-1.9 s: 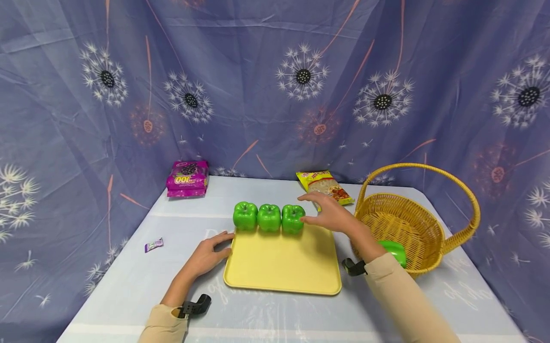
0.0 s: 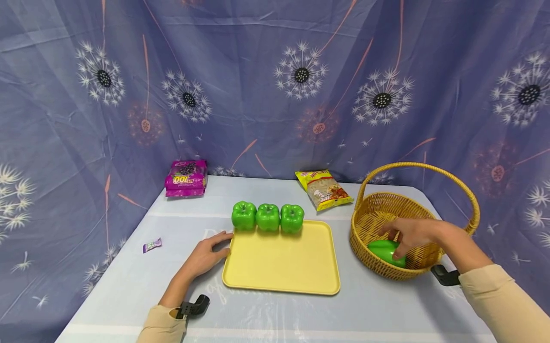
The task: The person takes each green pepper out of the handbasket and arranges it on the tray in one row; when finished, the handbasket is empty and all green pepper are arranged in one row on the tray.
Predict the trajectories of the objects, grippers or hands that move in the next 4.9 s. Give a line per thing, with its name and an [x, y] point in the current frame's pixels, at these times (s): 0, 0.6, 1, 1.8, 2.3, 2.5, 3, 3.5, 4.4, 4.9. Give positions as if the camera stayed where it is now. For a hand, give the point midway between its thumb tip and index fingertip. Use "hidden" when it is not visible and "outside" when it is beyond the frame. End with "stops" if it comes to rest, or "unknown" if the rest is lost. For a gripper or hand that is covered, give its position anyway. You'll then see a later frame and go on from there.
green bell pepper: [388, 253] [390, 248] [385, 238] [373, 221] [367, 215] [362, 213] [346, 210] [332, 213] [318, 220] [315, 220]
right hand: [389, 250] [388, 244] [384, 234] [373, 218] [362, 213] [357, 211] [341, 209] [326, 212] [312, 220] [310, 220]

